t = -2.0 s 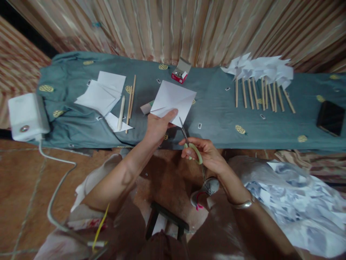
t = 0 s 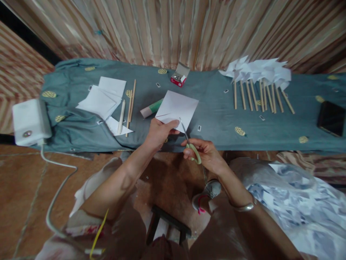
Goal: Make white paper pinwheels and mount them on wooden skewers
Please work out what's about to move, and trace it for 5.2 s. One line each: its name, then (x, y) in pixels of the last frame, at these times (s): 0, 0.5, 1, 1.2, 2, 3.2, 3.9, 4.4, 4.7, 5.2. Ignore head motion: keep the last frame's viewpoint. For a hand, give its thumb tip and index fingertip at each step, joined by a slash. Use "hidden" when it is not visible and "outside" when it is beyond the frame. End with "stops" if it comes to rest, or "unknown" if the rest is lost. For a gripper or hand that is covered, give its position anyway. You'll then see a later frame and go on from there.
white paper square: (177, 110) (178, 111) (179, 112) (179, 112) (179, 112) (182, 113) (195, 129) (205, 121) (208, 114) (181, 116)
green-handled scissors: (189, 142) (189, 142) (190, 142) (190, 142) (189, 142) (229, 117) (221, 116) (234, 114) (236, 115) (207, 117)
left hand: (181, 121)/(177, 117) (182, 123)/(178, 118) (184, 123)/(179, 120) (184, 124)/(179, 120) (184, 124)/(179, 120) (187, 123)/(181, 120) (195, 136)/(190, 135) (188, 131)/(185, 135) (187, 127)/(186, 126) (178, 116)/(178, 110)
right hand: (182, 152)/(183, 148) (183, 152)/(184, 148) (183, 151)/(184, 147) (184, 151)/(184, 147) (183, 151)/(184, 146) (218, 119)/(219, 117) (205, 125)/(210, 120) (215, 117)/(221, 116) (219, 114)/(224, 115) (194, 119)/(196, 117)

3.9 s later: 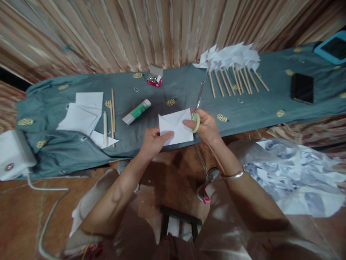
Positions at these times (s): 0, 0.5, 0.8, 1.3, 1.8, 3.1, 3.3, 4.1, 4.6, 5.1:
white paper square: (176, 126) (185, 117) (187, 110) (161, 117) (142, 112) (149, 114) (149, 114) (147, 115) (147, 115) (149, 117)
green-handled scissors: (197, 110) (208, 105) (211, 106) (185, 113) (171, 140) (169, 144) stops
left hand: (177, 133)/(174, 133) (170, 130)/(169, 135) (168, 126)/(168, 126) (158, 117)/(158, 111) (137, 114)/(143, 108) (145, 113)/(149, 111) (145, 113)/(150, 111) (144, 113)/(148, 111) (144, 116)/(146, 109) (145, 118)/(151, 113)
right hand: (182, 121)/(189, 115) (191, 111)/(199, 109) (195, 108)/(202, 107) (172, 118)/(176, 115) (166, 146)/(165, 147) (165, 152)/(166, 151) (165, 152)/(166, 151) (164, 158)/(165, 150) stops

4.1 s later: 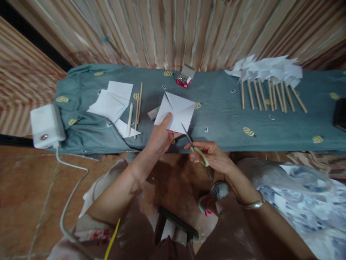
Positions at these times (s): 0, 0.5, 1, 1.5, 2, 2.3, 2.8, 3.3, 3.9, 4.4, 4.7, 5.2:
white paper square: (175, 113) (174, 113) (176, 115) (177, 115) (178, 116) (177, 115) (177, 115) (171, 111) (182, 119) (195, 135) (197, 130) (191, 122)
green-handled scissors: (193, 147) (192, 146) (192, 146) (192, 145) (192, 145) (192, 145) (192, 145) (192, 150) (218, 130) (222, 126) (221, 125) (216, 124)
left hand: (174, 110)/(176, 109) (172, 113)/(173, 107) (173, 115)/(177, 111) (173, 117)/(179, 112) (173, 117)/(179, 113) (174, 117)/(178, 113) (173, 117)/(179, 112) (169, 112)/(170, 105) (179, 118)/(179, 116) (197, 132)/(192, 132) (186, 116)/(193, 124) (193, 125)/(192, 127)
right hand: (188, 159)/(186, 151) (187, 158)/(186, 151) (187, 157)/(185, 151) (186, 156)/(185, 150) (185, 156)/(185, 151) (185, 155)/(186, 151) (184, 156)/(186, 151) (186, 162)/(187, 156) (211, 135)/(209, 134) (209, 132)/(210, 127) (208, 131)/(211, 126) (202, 126)/(207, 123)

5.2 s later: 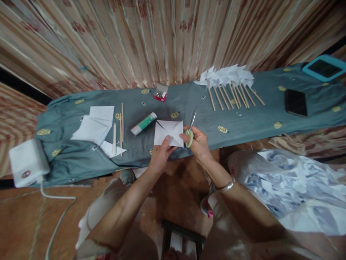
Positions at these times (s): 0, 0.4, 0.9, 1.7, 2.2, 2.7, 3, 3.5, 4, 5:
white paper square: (169, 133) (157, 125) (154, 124) (157, 126) (159, 126) stops
green-handled scissors: (190, 131) (183, 135) (176, 152) stops
left hand: (171, 135)/(172, 136) (153, 129)/(156, 124) (150, 127)/(156, 123) (153, 129)/(160, 125) (153, 129)/(160, 125) stops
right hand: (178, 135)/(184, 130) (176, 137)/(176, 138) (171, 160)/(173, 160) (170, 162)/(172, 159) stops

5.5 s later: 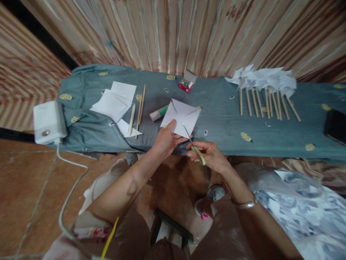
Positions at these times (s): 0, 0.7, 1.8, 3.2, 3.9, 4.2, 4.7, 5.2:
white paper square: (181, 118) (180, 118) (181, 113) (190, 123) stops
green-handled scissors: (193, 146) (193, 145) (217, 148) (223, 113) (218, 115) stops
green and white glue stick: (163, 111) (163, 111) (163, 111) (167, 107) (176, 107) (190, 109) (212, 126) (221, 126)
white glue stick cap: (155, 116) (155, 116) (155, 116) (156, 114) (163, 114) (175, 117) (191, 132) (166, 118)
left hand: (175, 121)/(183, 118) (176, 121)/(184, 119) (179, 114)/(184, 112) (162, 116)/(159, 104) (172, 114)/(169, 110) (183, 114)/(180, 116) (199, 129)/(198, 134) (170, 122)/(173, 113)
right hand: (186, 155)/(187, 152) (185, 154)/(187, 151) (209, 158)/(210, 152) (219, 122)/(226, 111) (218, 123)/(218, 119) (213, 121)/(212, 118) (202, 128)/(199, 128) (222, 120)/(215, 126)

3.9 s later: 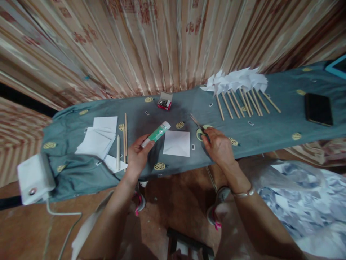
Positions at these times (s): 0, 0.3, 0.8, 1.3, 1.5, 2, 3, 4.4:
green and white glue stick: (158, 133) (169, 136) (192, 150) (201, 148) (201, 151) (204, 147) (185, 131) (181, 132)
white glue stick cap: (146, 144) (156, 148) (173, 163) (151, 146) (153, 144) (148, 143) stops
left hand: (155, 141)/(152, 137) (163, 144)/(162, 143) (180, 158)/(182, 159) (155, 148)/(157, 138) (156, 147)/(158, 136) (182, 161)/(183, 148) (185, 163)/(183, 150) (184, 163)/(184, 151)
right hand: (203, 136)/(203, 131) (196, 139)/(195, 133) (182, 156)/(182, 152) (200, 143)/(196, 148) (202, 148)/(197, 147) (199, 154)/(198, 149) (176, 141)/(183, 138) (173, 142)/(180, 138)

